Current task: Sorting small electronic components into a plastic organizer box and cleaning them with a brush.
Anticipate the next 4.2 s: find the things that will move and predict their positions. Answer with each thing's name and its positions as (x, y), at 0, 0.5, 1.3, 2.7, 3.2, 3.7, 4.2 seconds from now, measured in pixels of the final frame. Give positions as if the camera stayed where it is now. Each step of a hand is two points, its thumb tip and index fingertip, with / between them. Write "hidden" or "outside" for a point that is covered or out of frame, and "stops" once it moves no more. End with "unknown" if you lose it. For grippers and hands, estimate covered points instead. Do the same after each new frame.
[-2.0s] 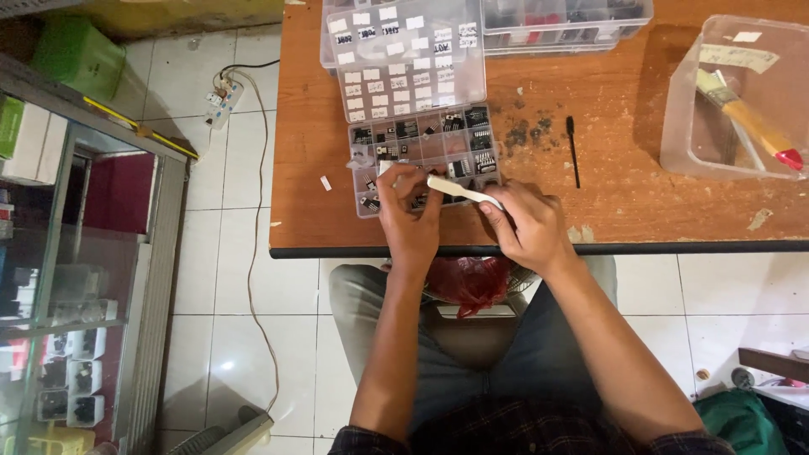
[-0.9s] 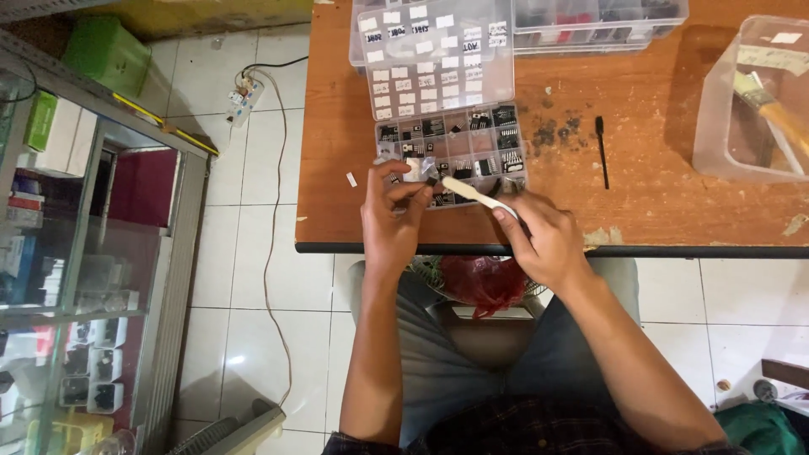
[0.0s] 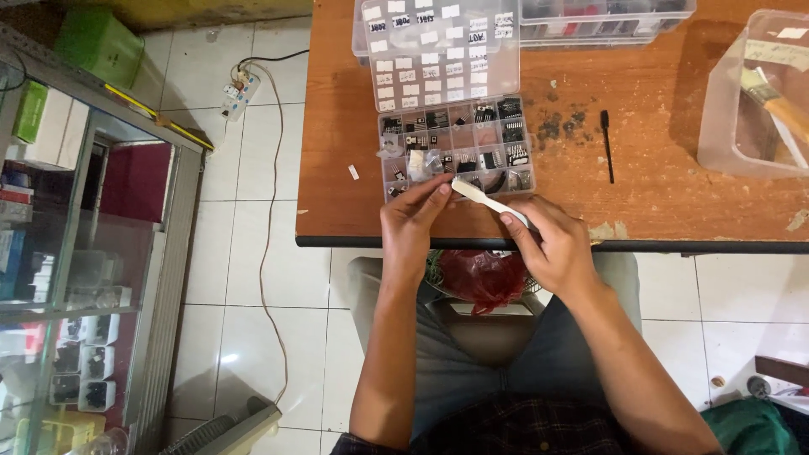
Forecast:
white toothbrush with green bristles: (502, 209) (497, 204) (546, 171) (550, 167) (558, 162) (561, 163) (599, 129)
long clear plastic bag: (391, 148) (391, 148) (391, 148) (394, 149) (393, 143) (386, 120) (526, 162)
small black electronic component: (451, 185) (425, 175) hidden hidden hidden hidden hidden
left hand: (447, 186)/(449, 175) (426, 184)/(424, 169) (387, 176)/(395, 166) (388, 151)/(399, 141) (386, 154)/(394, 135) (369, 117)/(372, 107) (516, 157)/(511, 139)
right hand: (502, 215)/(500, 214) (495, 211)/(495, 209) (547, 174)/(544, 175) (552, 173)/(547, 174) (564, 168)/(556, 170) (564, 169)/(557, 174) (542, 178)/(577, 187)

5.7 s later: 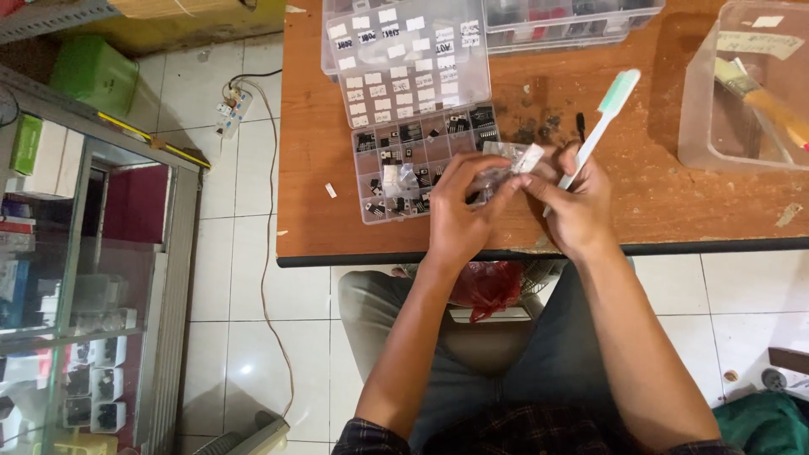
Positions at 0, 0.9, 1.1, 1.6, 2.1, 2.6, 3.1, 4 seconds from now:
white toothbrush with green bristles: (590, 143) (578, 147) (582, 151) stops
left hand: (516, 178)/(510, 164) (501, 178)/(502, 177) (512, 180)/(503, 179) (501, 179)/(508, 174) (494, 179)/(505, 175) (493, 180)/(503, 176) (506, 182)/(507, 173) (502, 189)/(489, 171)
right hand: (522, 182)/(565, 179) (516, 181)/(556, 183) (516, 182)/(557, 186) (515, 183)/(559, 190) stops

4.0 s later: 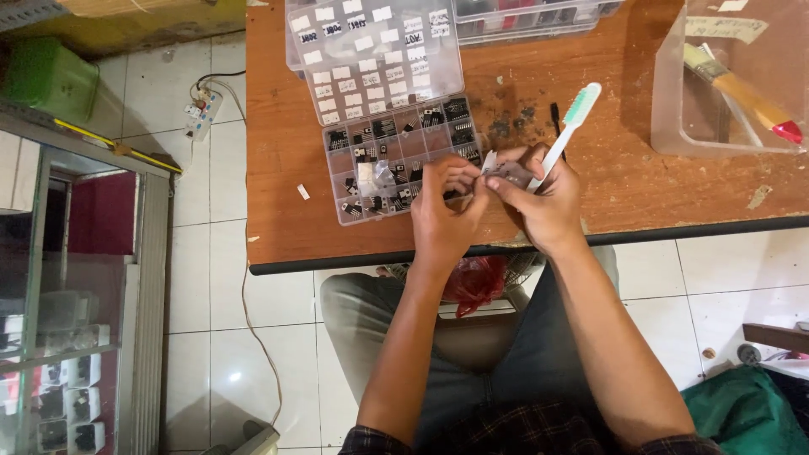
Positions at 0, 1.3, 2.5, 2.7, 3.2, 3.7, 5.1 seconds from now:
white toothbrush with green bristles: (559, 145) (552, 154) (548, 152) (552, 152) (559, 154) (531, 161) (530, 205)
long clear plastic bag: (496, 171) (495, 166) (495, 186) (491, 183) (488, 181) (502, 183) (471, 175)
left hand: (480, 183)/(465, 165) (486, 191)/(494, 192) (491, 177)/(496, 180) (485, 172)/(491, 170) (487, 174)/(493, 165) (488, 180)/(496, 179) (474, 173)/(476, 162)
right hand: (490, 186)/(536, 184) (501, 178)/(535, 184) (501, 182)/(526, 189) (497, 180)/(526, 186) (498, 183)/(538, 184) (506, 189)/(523, 195) (503, 231)/(504, 227)

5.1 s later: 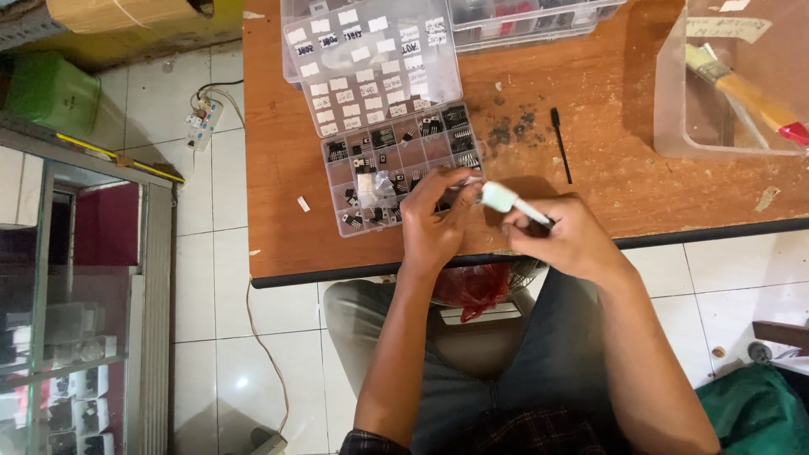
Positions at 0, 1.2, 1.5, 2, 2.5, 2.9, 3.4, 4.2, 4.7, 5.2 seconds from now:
white toothbrush with green bristles: (533, 214) (544, 143) (557, 135) (573, 128) (589, 126) (585, 124) (586, 124) (623, 82) (590, 62) (571, 65)
long clear plastic bag: (473, 185) (489, 180) (491, 165) (494, 154) (490, 150) (497, 150) (503, 155) (532, 131) (541, 112) (534, 117)
left hand: (475, 183)/(477, 172) (468, 179)/(469, 160) (450, 170)/(456, 159) (457, 170)/(462, 154) (425, 165)/(417, 148) (442, 158)/(437, 129) (458, 173)/(449, 159) (508, 112)/(515, 77) (522, 103)/(527, 74) (521, 96)/(526, 60)
right hand: (507, 240)/(507, 237) (506, 188)/(516, 176) (524, 163)/(524, 157) (535, 157)/(537, 145) (552, 143)/(555, 140) (548, 145)/(549, 141) (553, 147)/(552, 142) (553, 126)/(581, 105) (556, 89)/(557, 82) (541, 92)/(542, 78)

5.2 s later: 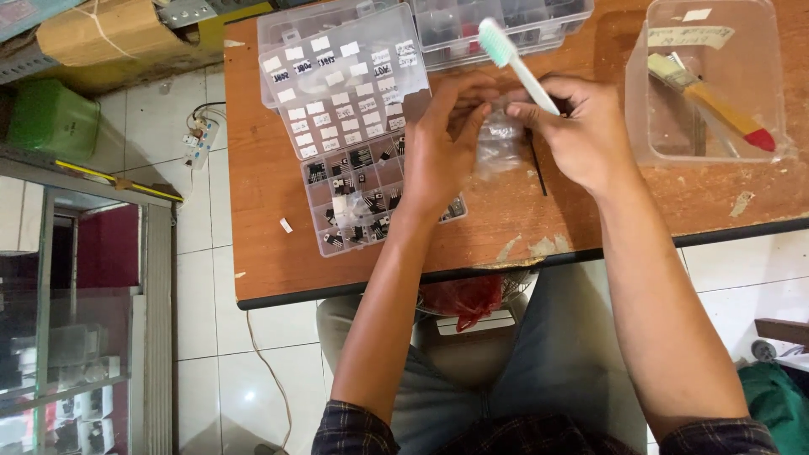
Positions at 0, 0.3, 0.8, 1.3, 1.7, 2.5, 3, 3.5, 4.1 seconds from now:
white toothbrush with green bristles: (532, 85) (552, 66) (536, 82) (543, 81) (537, 95) (543, 85) (531, 104) (524, 117) (532, 104)
long clear plastic bag: (501, 135) (503, 132) (499, 129) (504, 124) (509, 130) (507, 127) (484, 139) (483, 126) (457, 124)
left hand: (487, 115)/(487, 82) (490, 113)/(481, 85) (489, 123)/(477, 90) (498, 125)/(480, 90) (489, 130)/(478, 94) (491, 140)/(491, 111) (483, 140)/(478, 103) (482, 126)/(471, 105) (422, 113)/(420, 110)
right hand: (506, 111)/(505, 97) (511, 100)/(521, 93) (509, 114)/(515, 100) (510, 116)/(519, 102) (533, 127)/(520, 105) (518, 119)/(520, 99) (500, 137)/(510, 126) (496, 138)/(503, 128) (514, 135)/(516, 124)

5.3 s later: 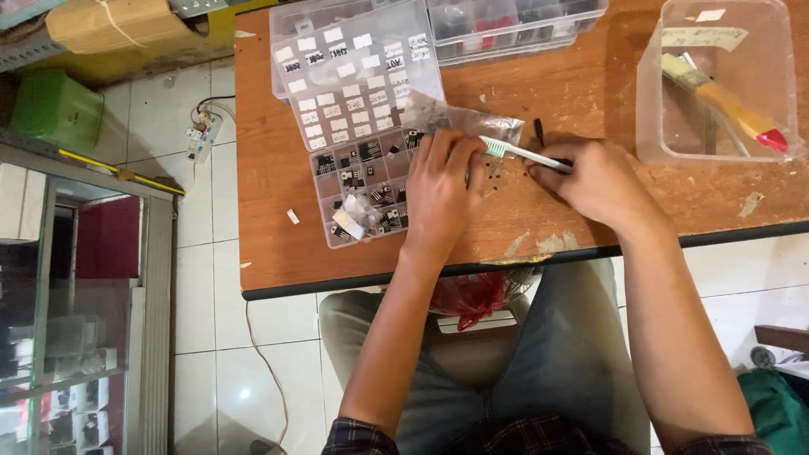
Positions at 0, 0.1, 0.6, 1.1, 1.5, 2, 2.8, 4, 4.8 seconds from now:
white toothbrush with green bristles: (537, 158) (533, 153) (526, 152) (525, 148) (580, 112) (570, 123) (546, 129) stops
thin black brush: (542, 143) (542, 143) (542, 143) (542, 143) (542, 143) (542, 143) (536, 153) (487, 138) (489, 77)
left hand: (476, 152)/(478, 152) (477, 155)/(479, 155) (471, 161)/(479, 164) (468, 170)/(482, 168) (484, 170)/(485, 160) (509, 156)/(512, 160) (483, 132)/(473, 97) (442, 138)/(419, 117) (434, 137)/(421, 133)
right hand: (536, 173)/(532, 162) (534, 170)/(532, 168) (525, 187)/(532, 179) (516, 188)/(527, 178) (585, 134)/(573, 120) (581, 144)/(575, 126) (550, 170)/(548, 161) (548, 169)/(547, 154) (563, 117)/(559, 103)

